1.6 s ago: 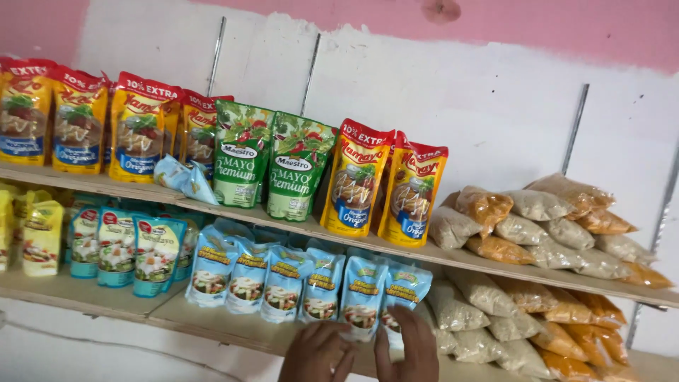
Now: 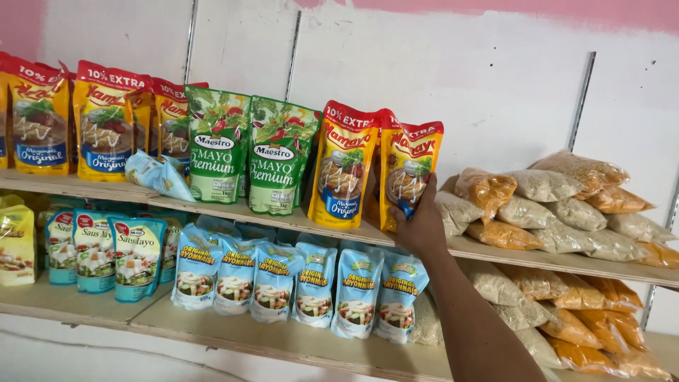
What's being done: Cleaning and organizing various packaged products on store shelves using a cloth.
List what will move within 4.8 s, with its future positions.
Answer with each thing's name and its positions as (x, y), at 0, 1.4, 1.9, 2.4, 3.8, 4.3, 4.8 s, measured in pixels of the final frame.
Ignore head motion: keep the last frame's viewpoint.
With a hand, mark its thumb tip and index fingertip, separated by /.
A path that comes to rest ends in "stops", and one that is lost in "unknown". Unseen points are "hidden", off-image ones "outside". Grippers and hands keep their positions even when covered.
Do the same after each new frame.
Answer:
yellow Mamayo mayonnaise pouch: (344, 167) (349, 154) (350, 159) (345, 152) hidden hidden hidden
yellow Mamayo mayonnaise pouch: hidden (398, 167) (398, 167) (398, 167) (398, 168) (403, 167) (419, 162)

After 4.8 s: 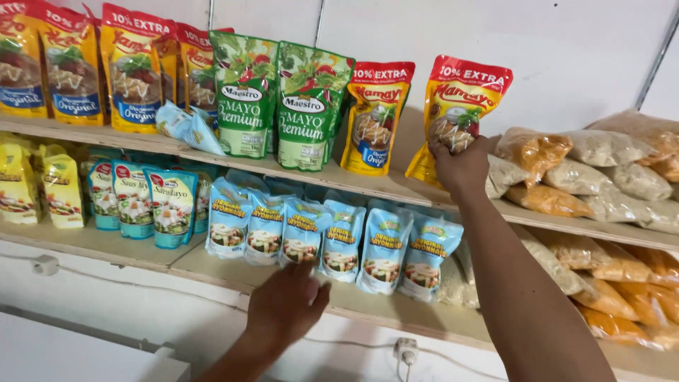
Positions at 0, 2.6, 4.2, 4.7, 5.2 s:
pink cloth: hidden (376, 163) hidden (298, 125) (279, 157)
yellow Mamayo mayonnaise pouch: (375, 118) (395, 112) hidden hidden hidden
green Maestro mayo pouch: (308, 107) (308, 107) (308, 107) (286, 101) (286, 99)
left hand: (325, 290)/(314, 277) (403, 163)/(363, 91) unknown
right hand: (434, 144)/(471, 137) (396, 350)/(421, 326) (383, 191)/(406, 156) (330, 148)/(356, 109) (309, 125)/(333, 110)

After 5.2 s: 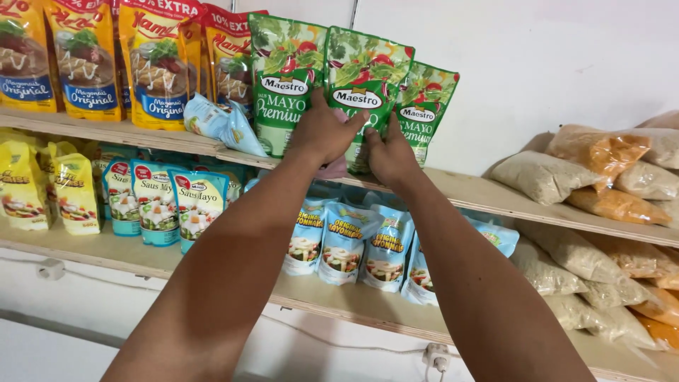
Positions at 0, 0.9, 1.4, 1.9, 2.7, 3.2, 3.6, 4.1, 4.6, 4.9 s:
pink cloth: (334, 164) (369, 377) hidden hidden (289, 142) (320, 107) (369, 244) outside outside outside
green Maestro mayo pouch: (361, 101) (411, 364) hidden hidden hidden hidden outside stops
green Maestro mayo pouch: (284, 87) (284, 87) (284, 87) (284, 87) (292, 77) (326, 57) (377, 197) outside outside outside
left hand: (366, 115)/(316, 89) (407, 376)/(369, 324) unknown
right hand: (370, 128)/(393, 111) outside/(428, 342) unknown

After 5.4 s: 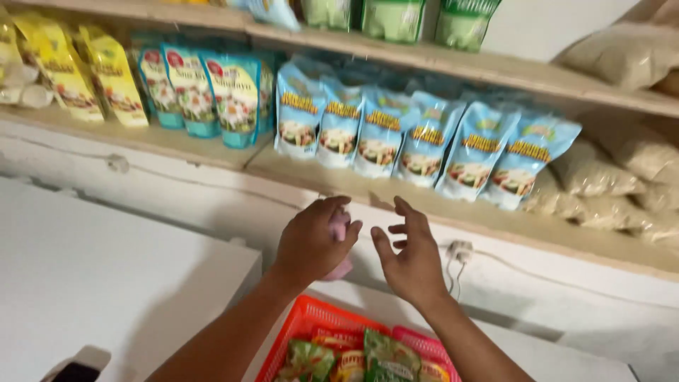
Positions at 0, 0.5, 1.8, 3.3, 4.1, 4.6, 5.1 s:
pink cloth: (338, 242) (407, 31) (438, 24) outside (366, 78) (362, 2) outside
green Maestro mayo pouch: (393, 16) outside outside (335, 366) hidden hidden hidden
green Maestro mayo pouch: (328, 11) (328, 11) (328, 11) (328, 11) (328, 11) outside outside
left hand: (357, 230)/(347, 203) outside outside (327, 367)/(302, 381) (402, 31)/outside outside outside
right hand: (373, 235)/(396, 199) (438, 11)/outside (473, 6)/outside (322, 381)/(344, 354) (411, 49)/(459, 5) outside outside

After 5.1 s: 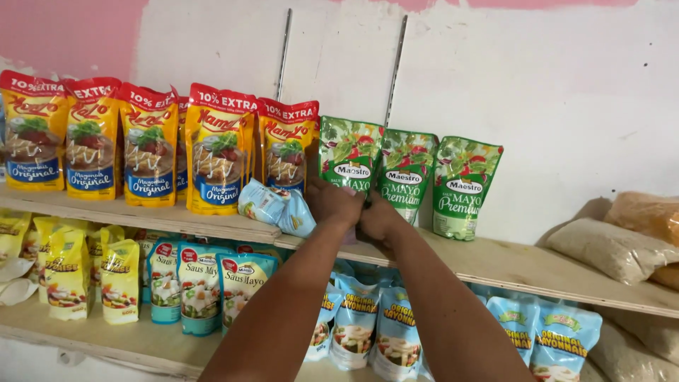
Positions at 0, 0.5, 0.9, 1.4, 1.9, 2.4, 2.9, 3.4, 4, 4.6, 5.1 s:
pink cloth: (349, 218) (364, 221) (370, 283) outside outside outside outside (419, 248) (398, 247) (395, 233) (402, 240)
green Maestro mayo pouch: (348, 170) (389, 171) (408, 218) outside outside outside outside stops
green Maestro mayo pouch: (405, 177) (405, 177) (405, 177) (405, 177) (405, 177) (405, 177) (405, 177) (405, 177) (401, 187) (412, 180) (419, 184)
green Maestro mayo pouch: (464, 188) (464, 188) (464, 188) (464, 188) (464, 188) (464, 188) (464, 188) (464, 188) (460, 202) (464, 193) (453, 213)
left hand: (359, 193)/(311, 180) (384, 190)/(350, 173) (403, 236)/(360, 202) outside outside outside outside (440, 231)/(420, 200) (424, 211)/(383, 189) (418, 212)/(388, 198) (423, 220)/(391, 199)
right hand: (352, 206)/(364, 188) (376, 205)/(390, 198) (389, 266)/(429, 226) outside outside outside outside (452, 253)/(489, 216) (432, 226)/(488, 185) (450, 205)/(454, 201) (445, 217)/(468, 204)

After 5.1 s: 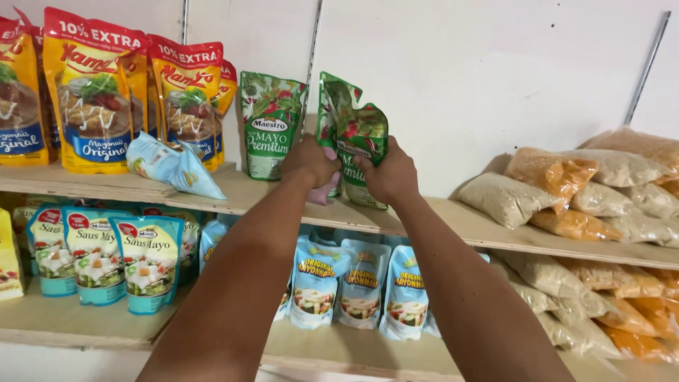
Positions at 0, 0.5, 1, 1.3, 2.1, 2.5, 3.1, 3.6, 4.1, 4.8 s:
pink cloth: (324, 183) (326, 184) (328, 346) outside outside outside (304, 185) (276, 162) (273, 165) (280, 162)
green Maestro mayo pouch: (335, 127) (340, 120) (354, 300) outside outside outside hidden hidden hidden hidden
green Maestro mayo pouch: (363, 154) (415, 140) (440, 325) outside outside outside hidden hidden hidden hidden
green Maestro mayo pouch: (271, 126) (271, 126) (271, 126) (271, 126) (271, 126) (271, 126) (271, 126) (271, 126) (260, 101) (300, 92)
left hand: (341, 163)/(313, 144) (351, 154)/(318, 133) (360, 312)/(334, 283) outside outside outside (316, 193)/(300, 156) (293, 124)/(268, 96) (283, 131)/(227, 95) (296, 123)/(268, 113)
right hand: (358, 158)/(379, 146) (396, 152)/(417, 130) (425, 312)/(437, 293) outside outside outside (323, 201)/(350, 165) (295, 138)/(323, 106) (266, 160)/(299, 111) (305, 115)/(345, 100)

